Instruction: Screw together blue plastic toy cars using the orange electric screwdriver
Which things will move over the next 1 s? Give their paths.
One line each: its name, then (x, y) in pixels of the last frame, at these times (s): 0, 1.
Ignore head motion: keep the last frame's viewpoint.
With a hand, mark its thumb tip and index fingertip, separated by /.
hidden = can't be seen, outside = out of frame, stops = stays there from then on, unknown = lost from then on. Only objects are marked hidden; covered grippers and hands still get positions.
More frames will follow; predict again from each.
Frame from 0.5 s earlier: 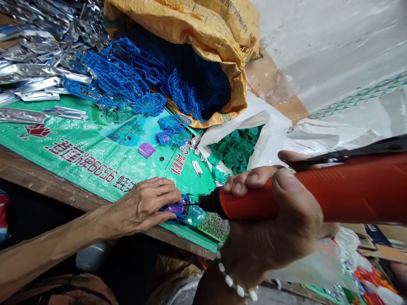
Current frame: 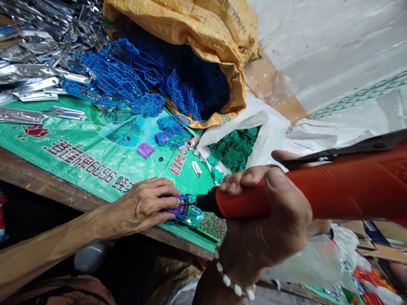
orange electric screwdriver: (312, 190) (300, 193)
right hand: (266, 171)/(282, 154) (257, 172)/(265, 164)

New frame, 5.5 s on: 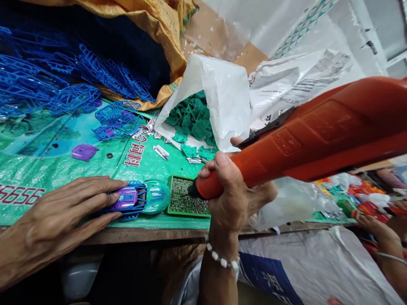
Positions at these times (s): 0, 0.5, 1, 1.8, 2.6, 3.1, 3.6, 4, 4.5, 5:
orange electric screwdriver: hidden hidden (286, 137) hidden (170, 113) hidden hidden (288, 140) (279, 141) (253, 141)

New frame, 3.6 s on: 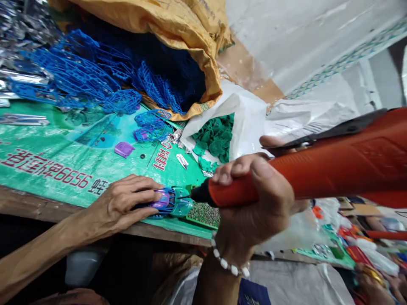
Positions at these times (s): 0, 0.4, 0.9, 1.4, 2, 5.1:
orange electric screwdriver: (305, 168) (313, 185) (306, 183) (300, 186) (253, 149) (314, 184)
left hand: (157, 206)/(165, 200) (151, 206)/(161, 197) (152, 207)/(162, 198) (158, 207)/(163, 200) (161, 211)/(164, 175) unknown
right hand: (250, 157)/(252, 159) (245, 175)/(255, 169) (240, 174)/(248, 170) (284, 164)/(289, 163) (227, 134)/(216, 153) (246, 173)/(247, 172)

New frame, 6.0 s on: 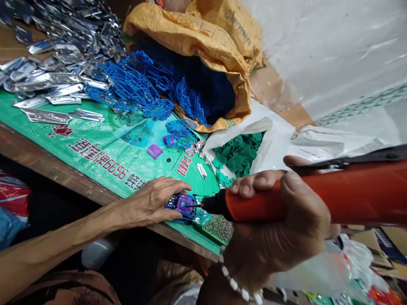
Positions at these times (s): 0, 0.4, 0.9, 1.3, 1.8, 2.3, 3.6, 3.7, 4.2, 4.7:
orange electric screwdriver: (315, 197) (292, 193) (286, 190) (287, 196) (338, 220) outside outside outside (391, 259) (316, 218)
blue and teal toy car with purple roof: (186, 208) (187, 206) (186, 207) (186, 207) (186, 207) (176, 204) (186, 208) stops
left hand: (182, 214)/(190, 192) (185, 216)/(192, 192) (186, 217)/(193, 193) (186, 216)/(190, 196) (189, 214)/(195, 207) (216, 221)/(217, 226) (235, 234)/(237, 243) (231, 232)/(234, 240) (191, 221)/(201, 208) (178, 214)/(193, 202)
right hand: (285, 172)/(273, 186) (263, 173)/(263, 180) (259, 173)/(254, 190) (268, 177)/(264, 177) (305, 188)/(313, 179) (344, 221)/(355, 220) (401, 246)/outside (395, 243)/(402, 243) (371, 229)/(383, 228) (291, 194)/(298, 187)

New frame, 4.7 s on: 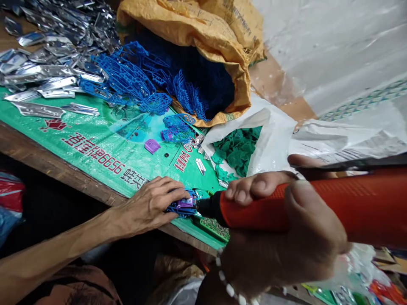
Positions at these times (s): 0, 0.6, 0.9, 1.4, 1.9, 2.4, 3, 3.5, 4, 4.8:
orange electric screwdriver: (315, 206) (296, 203) (293, 203) (287, 205) (322, 189) (401, 246) (321, 117) stops
blue and teal toy car with purple roof: (185, 204) (186, 202) (186, 203) (185, 202) (185, 202) (176, 192) (159, 179) (150, 167) (161, 185) (163, 199)
small silver side panel: (200, 166) (200, 166) (200, 166) (200, 166) (200, 166) (200, 166) (200, 166) (193, 159) (189, 211) (177, 228)
left hand: (175, 209)/(190, 197) (176, 207)/(190, 199) (177, 207)/(190, 200) (177, 207)/(190, 201) (177, 208)/(189, 201) (167, 195)/(179, 175) (150, 184)/(167, 166) (155, 172)/(147, 152) (169, 193)/(151, 145) (169, 214)/(154, 160)
right hand: (288, 182)/(295, 174) (278, 180)/(281, 175) (279, 183)/(287, 164) (248, 179)/(264, 168) (256, 171)/(263, 158) (291, 210)/(305, 194) (207, 168)/(213, 162) (189, 159)/(194, 154) (194, 214)/(191, 198) (178, 236)/(172, 227)

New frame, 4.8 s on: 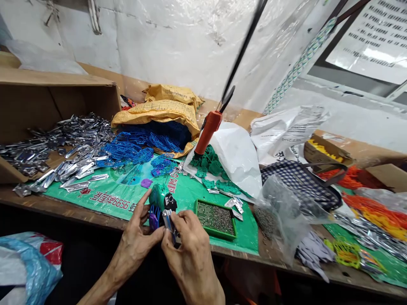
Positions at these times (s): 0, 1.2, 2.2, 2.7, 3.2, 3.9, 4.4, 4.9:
orange electric screwdriver: (207, 134) (207, 134) (207, 134) (207, 134) (207, 134) (210, 125) (227, 138) (239, 159)
blue and teal toy car with purple roof: (162, 215) (160, 204) (157, 205) (174, 215) stops
small silver side panel: (169, 223) (156, 199) (157, 202) (177, 217) (176, 214) (176, 212) (177, 210) (173, 209)
left hand: (166, 221)/(148, 190) (160, 214)/(151, 187) (158, 194)/(150, 182) (177, 218)/(182, 207) (179, 212)/(181, 207) (178, 209)/(183, 202) (173, 210)/(181, 213) (170, 217)/(179, 208)
right hand: (171, 229)/(164, 221) (164, 205)/(156, 194) (165, 208)/(166, 199) (190, 215)/(190, 201) (186, 211)/(186, 202) (198, 137)/(209, 131) (216, 154)/(226, 149) (214, 172)/(223, 171)

